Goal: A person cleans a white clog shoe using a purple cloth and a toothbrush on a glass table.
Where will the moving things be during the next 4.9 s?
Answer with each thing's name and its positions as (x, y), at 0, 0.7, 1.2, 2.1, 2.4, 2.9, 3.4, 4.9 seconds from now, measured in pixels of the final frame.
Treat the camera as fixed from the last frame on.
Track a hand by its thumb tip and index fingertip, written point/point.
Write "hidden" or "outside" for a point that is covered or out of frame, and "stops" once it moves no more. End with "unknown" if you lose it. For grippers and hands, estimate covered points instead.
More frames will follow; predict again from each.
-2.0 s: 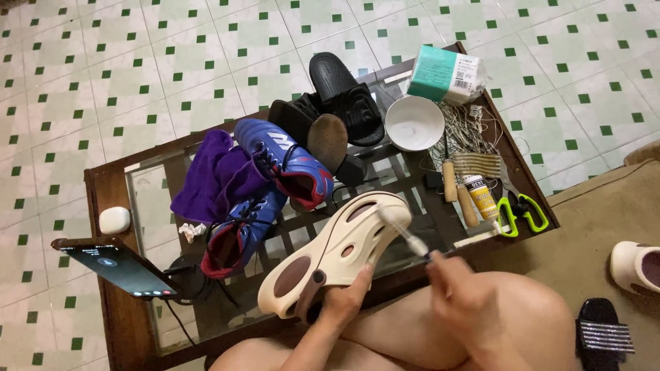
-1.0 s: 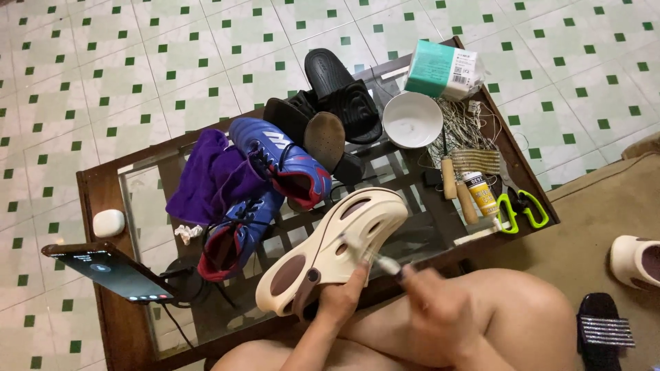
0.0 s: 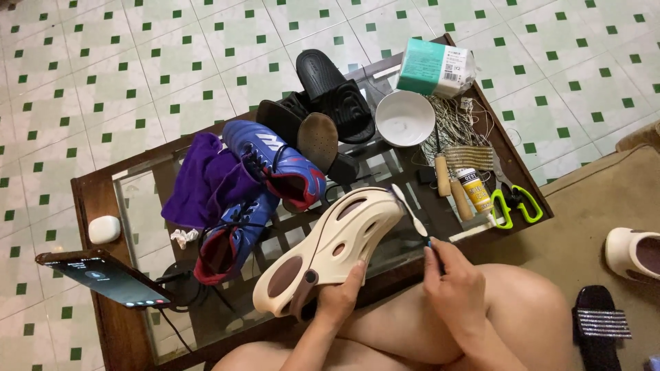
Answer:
toothbrush: (421, 229) (379, 247) (361, 271) (373, 275) (424, 236) (390, 255) (410, 239) (389, 250)
right hand: (429, 254)/(430, 242) (400, 272)/(395, 253) (399, 291)/(385, 268) (426, 266)/(427, 250) (433, 260)/(434, 248) (409, 278)/(407, 269) (422, 262)/(425, 249) (409, 270)/(409, 254)

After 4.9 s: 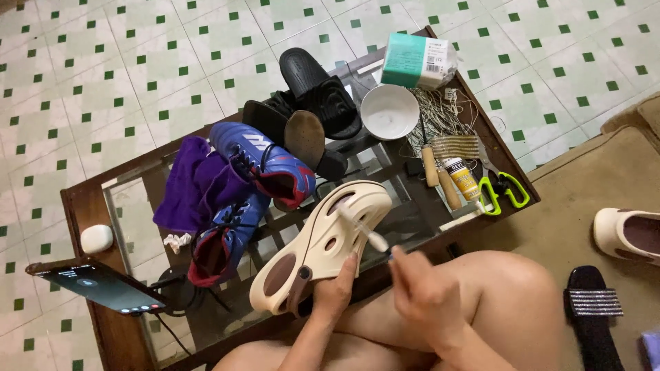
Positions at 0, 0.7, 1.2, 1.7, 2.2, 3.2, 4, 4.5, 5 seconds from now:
toothbrush: (378, 242) (393, 233) (363, 272) (396, 236) (409, 224) (413, 231) (383, 243) (368, 262) (377, 238)
left hand: (354, 257)/(342, 238) (353, 257)/(340, 237) (352, 258)/(341, 239) (351, 256)/(342, 237) (351, 254)/(339, 231) (349, 252)/(337, 232) (318, 235)/(326, 223) (298, 234)/(320, 217) (290, 237)/(317, 219)
right hand: (399, 261)/(397, 246) (411, 257)/(405, 243) (395, 282)/(385, 266) (413, 259)/(406, 250) (423, 248)/(420, 236) (417, 256)/(419, 246) (406, 267)/(398, 250) (396, 276)/(386, 261) (397, 266)/(385, 252)

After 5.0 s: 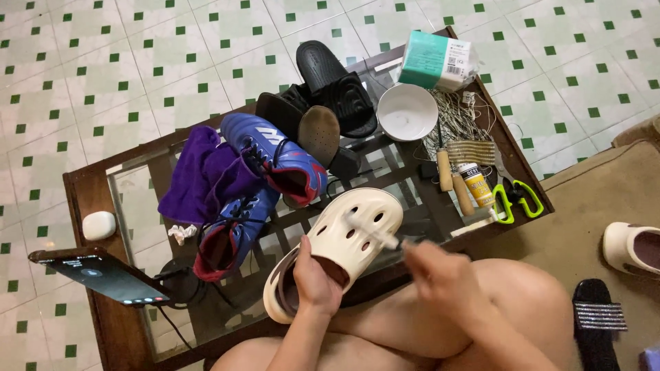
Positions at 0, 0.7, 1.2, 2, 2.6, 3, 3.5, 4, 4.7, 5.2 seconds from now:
toothbrush: (390, 241) (396, 236) (441, 154) (438, 135) (439, 143) (417, 204) (414, 234) (406, 241) (421, 241) (382, 273)
left hand: (302, 236)/(329, 219) (303, 247)/(328, 226) (313, 249)/(333, 226) (325, 244)/(342, 221) (325, 245)/(340, 221) (318, 243)/(336, 221) stops
right hand: (409, 271)/(398, 256) (417, 259)/(409, 244) (455, 173)/(461, 179) (451, 149)/(454, 155) (457, 160)/(458, 166) (435, 222)/(432, 222) (429, 263)/(424, 246) (423, 266)/(419, 251) (436, 261)/(431, 271) (429, 265)/(428, 251)

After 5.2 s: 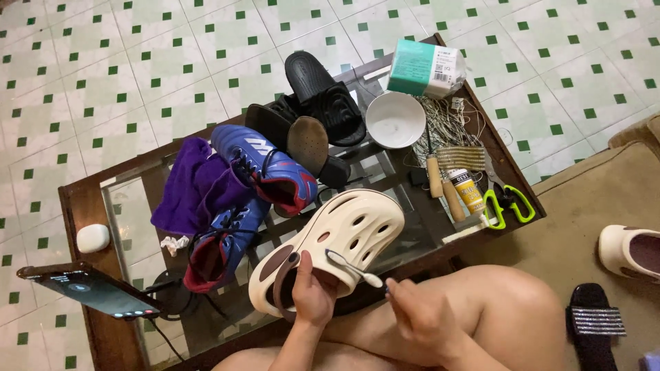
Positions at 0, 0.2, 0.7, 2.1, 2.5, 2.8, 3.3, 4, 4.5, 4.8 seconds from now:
toothbrush: (373, 280) (404, 245) (386, 258) (398, 264) (402, 259) (408, 256) (396, 272) (377, 284) (405, 247) (401, 249)
left hand: (304, 253)/(326, 230) (306, 253)/(325, 230) (314, 260)/(326, 235) (361, 288)/(356, 267) (371, 291)/(363, 267) (370, 290)/(363, 270) (364, 286)/(360, 260) (357, 280)/(346, 247) (352, 278)/(341, 237) (348, 275)/(344, 246)
right hand: (419, 272)/(418, 257) (414, 270)/(415, 256) (414, 274)/(412, 259) (423, 298)/(416, 276) (427, 294)/(412, 272) (427, 287)/(421, 267) (421, 295)/(413, 276) (408, 299)/(398, 283) (416, 275)/(417, 257) (417, 273)/(414, 258)

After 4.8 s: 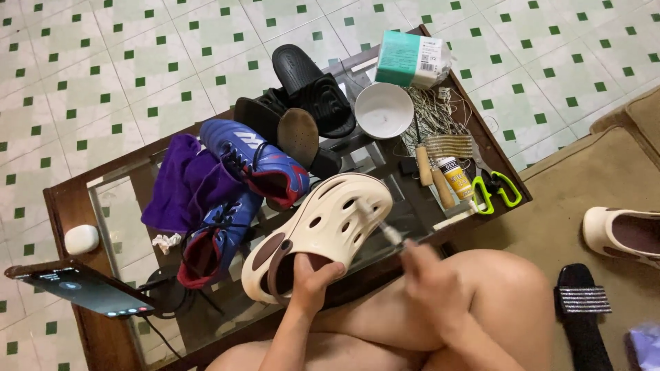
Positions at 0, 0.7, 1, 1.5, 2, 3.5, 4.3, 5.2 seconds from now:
toothbrush: (393, 236) (398, 226) (410, 216) (413, 222) (398, 226) (382, 237) (378, 221) (375, 234)
left hand: (342, 263)/(337, 234) (342, 262)/(332, 223) (343, 264)/(338, 232) (343, 263)/(342, 239) (333, 253)/(333, 226) (330, 249)/(326, 243) (332, 249)/(317, 255) (330, 247)/(325, 244)
right hand: (409, 259)/(406, 244) (409, 250)/(411, 236) (418, 241)/(419, 227) (420, 246)/(420, 234) (406, 254)/(409, 238) (398, 262)/(395, 249) (398, 241)/(386, 228) (398, 250)/(393, 233)

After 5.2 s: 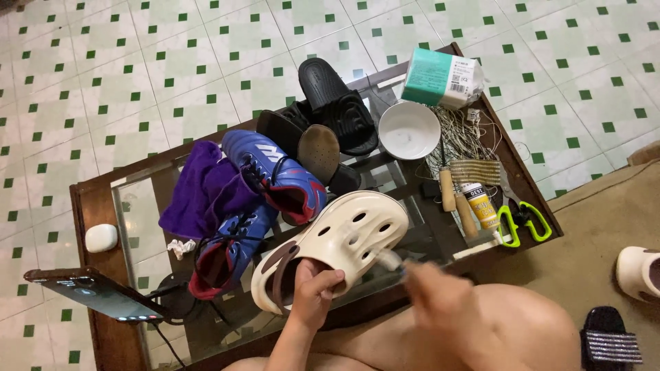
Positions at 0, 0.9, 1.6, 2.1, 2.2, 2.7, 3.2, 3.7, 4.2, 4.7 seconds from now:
toothbrush: (390, 260) (372, 279) (376, 272) (404, 249) (425, 237) (409, 245) (399, 253) (392, 258) (388, 260) (384, 263)
left hand: (342, 271)/(338, 267) (343, 271)/(326, 283) (341, 269)/(339, 259) (342, 269)/(341, 260) (341, 270)/(342, 254) (342, 272)/(342, 264) (342, 271)/(342, 259) (343, 273)/(342, 261) (341, 272)/(344, 246) (342, 272)/(343, 255)
right hand: (413, 279)/(409, 260) (320, 273)/(336, 246) (378, 264)/(377, 260) (416, 281)/(416, 264) (433, 263)/(435, 251) (418, 272)/(418, 260) (409, 277)/(408, 265) (404, 281)/(403, 268) (402, 283)/(400, 270) (399, 285)/(397, 273)

